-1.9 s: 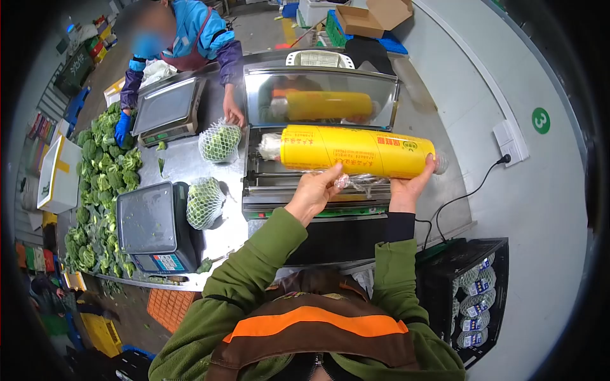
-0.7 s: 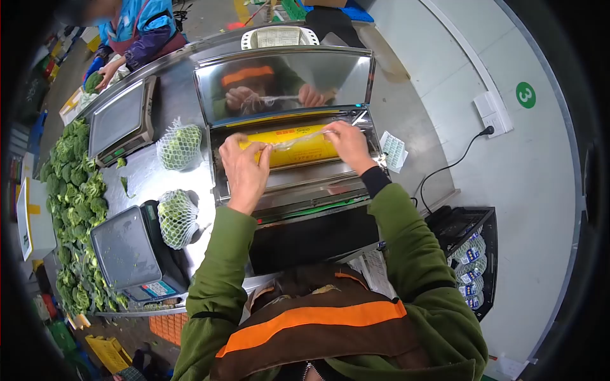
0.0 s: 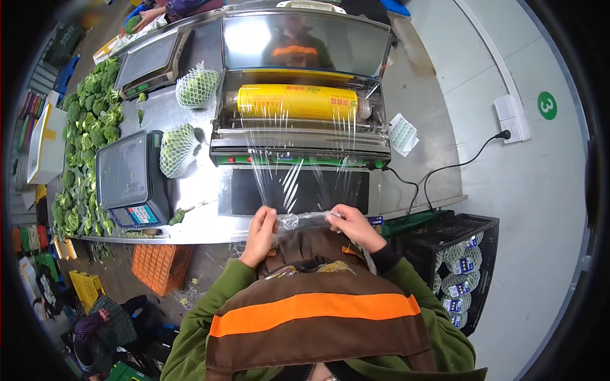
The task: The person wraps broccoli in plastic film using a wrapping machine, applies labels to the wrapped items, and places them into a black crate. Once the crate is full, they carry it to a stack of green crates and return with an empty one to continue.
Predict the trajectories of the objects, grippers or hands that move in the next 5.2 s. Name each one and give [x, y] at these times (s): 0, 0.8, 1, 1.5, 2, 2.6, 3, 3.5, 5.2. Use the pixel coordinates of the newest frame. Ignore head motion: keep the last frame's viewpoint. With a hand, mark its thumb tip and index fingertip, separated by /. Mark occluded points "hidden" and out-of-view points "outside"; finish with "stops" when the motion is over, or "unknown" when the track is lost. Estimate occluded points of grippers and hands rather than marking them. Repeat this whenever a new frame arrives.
steel wrapping machine lid: [305, 44] [305, 44] [301, 38] [304, 82] [305, 96] stops
scrap of clear plastic film: [300, 219] [231, 265] [216, 265] hidden hidden hidden hidden hidden hidden
broccoli in white foam net: [197, 88] [197, 88] [197, 88] [197, 88] [197, 88] [192, 85] [280, 62] [293, 78] [293, 78]
left hand: [273, 210]/[273, 221] [203, 247]/[217, 252] [194, 257]/[201, 257] [119, 219]/[116, 219] [172, 116]/[170, 114] [184, 84]/[179, 87] [271, 69]/[262, 71] [239, 99]/[237, 98] [215, 76]/[213, 78]
right hand: [328, 219]/[329, 223] [285, 123]/[282, 118] [297, 2]/outside [302, 76]/[309, 63] [268, 93]/[273, 81] [179, 66]/[200, 62] [272, 48]/[282, 37] [355, 107]/[359, 115] [349, 75]/[351, 77]

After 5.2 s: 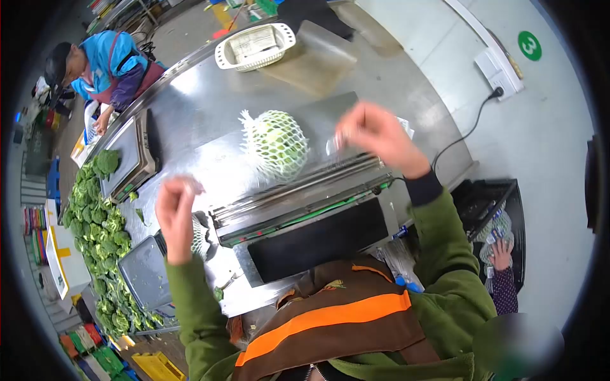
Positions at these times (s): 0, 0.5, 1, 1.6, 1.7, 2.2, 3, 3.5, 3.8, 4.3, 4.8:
broccoli in white foam net: [275, 144] [275, 159] [269, 161] [334, 279] [334, 277] [338, 279] [346, 298] [345, 300] [366, 272] [473, 236] [456, 215]
left hand: [196, 188]/[196, 191] [248, 144]/[251, 134] [256, 178]/[257, 157] [319, 279]/[325, 279] [315, 282]/[323, 281] [284, 290]/[292, 300] [333, 291]/[339, 280] [338, 291]/[347, 277] [360, 293]/[354, 263] [467, 254]/[465, 234] [458, 230]/[452, 220]
right hand: [348, 136]/[351, 136] [304, 140]/[282, 125] [313, 176]/[292, 143] [356, 271]/[348, 286] [366, 264]/[353, 282] [381, 257]/[384, 265] [341, 299]/[331, 292] [370, 276]/[345, 289] [413, 254]/[395, 263] [489, 264]/[495, 241] [466, 255]/[484, 221]

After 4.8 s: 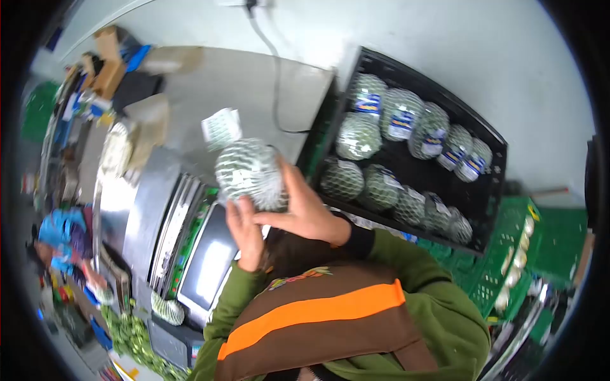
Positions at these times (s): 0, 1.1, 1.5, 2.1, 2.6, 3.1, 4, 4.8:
broccoli in white foam net: [251, 175] [396, 142] [418, 134] [267, 125] hidden hidden [264, 127] [264, 127]
broccoli in white foam net: [127, 268] [127, 268] [127, 268] [127, 268] [127, 268] [131, 265] [140, 223] [140, 223]
left hand: [244, 196]/[246, 185] [363, 153]/[376, 139] [361, 155]/[372, 138] [198, 277]/[195, 272] [136, 287]/[132, 290] [132, 275]/[135, 274] [139, 280]/[144, 279] [100, 267]/[104, 268]
right hand: [261, 219]/[280, 155] [402, 166]/[406, 131] [414, 153]/[431, 126] [254, 124]/[260, 113] [109, 215]/[111, 203] [120, 266]/[119, 255] [150, 207]/[151, 197] [122, 203]/[126, 203]

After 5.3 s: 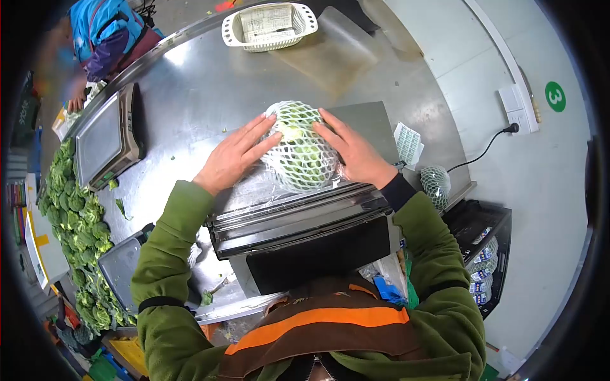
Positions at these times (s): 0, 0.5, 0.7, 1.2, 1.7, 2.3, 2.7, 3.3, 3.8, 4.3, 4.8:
broccoli in white foam net: [299, 147] [320, 235] [329, 282] [330, 291] [328, 276] [336, 313] [339, 323] [422, 237] [460, 144] [441, 148] [441, 147]
left hand: [255, 151]/[276, 130] [304, 268]/[297, 237] [325, 310]/[317, 285] [295, 314]/[300, 317] [299, 287]/[299, 287] [317, 314]/[323, 305] [333, 316]/[341, 308] [433, 264]/[418, 232] [427, 229]/[429, 219] [204, 269]/[189, 274] [174, 255]/[180, 251]
right hand: [332, 154]/[315, 123] [358, 245]/[348, 222] [362, 296]/[358, 282] [372, 290]/[370, 294] [344, 280]/[342, 279] [348, 315]/[340, 302] [367, 310]/[328, 320] [441, 260]/[439, 249] [467, 153]/[464, 151] [449, 126]/[449, 125] [155, 221]/[162, 196]

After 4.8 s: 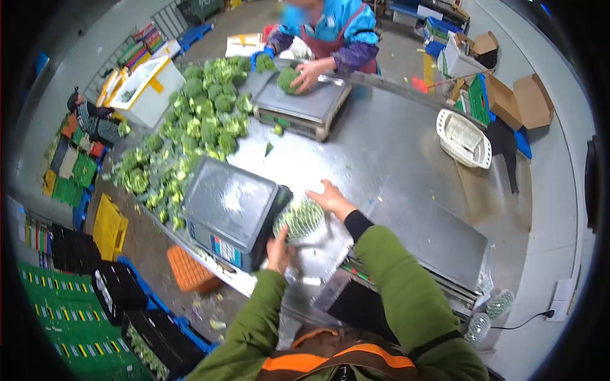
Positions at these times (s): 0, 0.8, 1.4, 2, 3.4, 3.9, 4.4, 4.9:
broccoli in white foam net: [300, 220] [446, 236] [439, 234] [439, 234] [374, 346] [364, 339] [358, 355] [362, 376]
left hand: [285, 227]/[288, 229] [439, 260]/[422, 248] [375, 257]/[380, 255] [445, 173]/[441, 171] [363, 332]/[357, 340] [339, 320]/[334, 327] [365, 350]/[370, 343] [382, 352]/[387, 359]
right hand: [309, 194]/[325, 183] [461, 214]/[458, 207] [458, 302]/[462, 299] [512, 238]/[509, 239] [414, 358]/[393, 359] [399, 356]/[397, 360] [364, 360]/[358, 354] [437, 346]/[437, 333]

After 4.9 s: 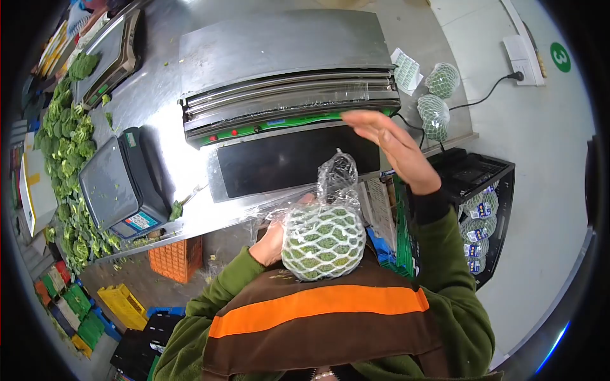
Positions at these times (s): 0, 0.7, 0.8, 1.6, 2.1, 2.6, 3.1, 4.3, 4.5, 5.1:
broccoli in white foam net: [322, 240] [323, 220] [331, 219] [432, 134] [423, 135] [398, 137] hidden [427, 93] stops
broccoli in white foam net: hidden hidden hidden [81, 69] [81, 69] [81, 69] [81, 69] [277, 31] stops
left hand: [305, 201]/[325, 205] [302, 218]/[304, 184] [295, 224]/[308, 186] [397, 207]/[399, 192] [372, 205]/[374, 188] [225, 168]/[228, 150] [78, 108]/[79, 120] [237, 11]/[236, 1] [184, 83]/[185, 77] [170, 65]/[174, 66]
right hand: [358, 151]/[347, 134] [332, 219]/[322, 197] [373, 223]/[352, 195] [415, 139]/[430, 134] [405, 136]/[422, 135] [416, 99]/[430, 92] [138, 32]/[151, 30] [310, 53]/[321, 48] [373, 87]/[378, 76] [390, 48]/[393, 46]

